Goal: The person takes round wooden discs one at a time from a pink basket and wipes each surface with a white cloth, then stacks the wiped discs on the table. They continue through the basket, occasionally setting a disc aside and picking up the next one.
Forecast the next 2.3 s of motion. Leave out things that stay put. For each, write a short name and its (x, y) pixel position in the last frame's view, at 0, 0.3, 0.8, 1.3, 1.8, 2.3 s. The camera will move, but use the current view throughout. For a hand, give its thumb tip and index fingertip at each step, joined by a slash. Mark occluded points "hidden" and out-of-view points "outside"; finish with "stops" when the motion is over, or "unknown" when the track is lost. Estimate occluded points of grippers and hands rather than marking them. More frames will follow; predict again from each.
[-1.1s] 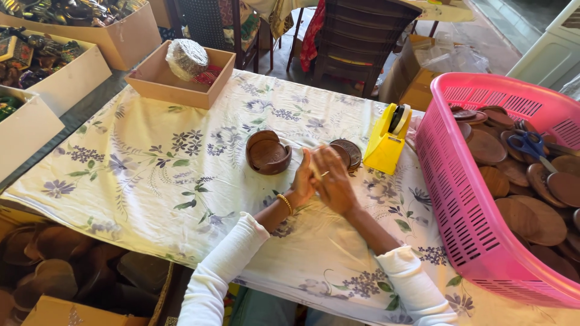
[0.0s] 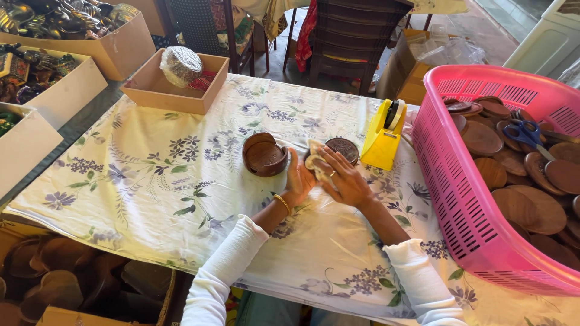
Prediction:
white wiping cloth: (317, 159) (321, 159) (308, 154) (311, 149) (332, 141) (327, 150)
round wooden disc: (311, 161) (315, 161) (327, 156) (327, 156) (317, 160) (316, 155)
left hand: (289, 148)/(320, 145) (299, 148)/(326, 150) (290, 153)/(315, 155) (293, 153)/(310, 151) (298, 149)/(321, 148) (296, 147)/(319, 147)
right hand: (320, 180)/(315, 159) (322, 173)/(318, 156) (304, 184)/(301, 159) (310, 176)/(301, 157) (318, 166)/(321, 141) (321, 169)/(324, 144)

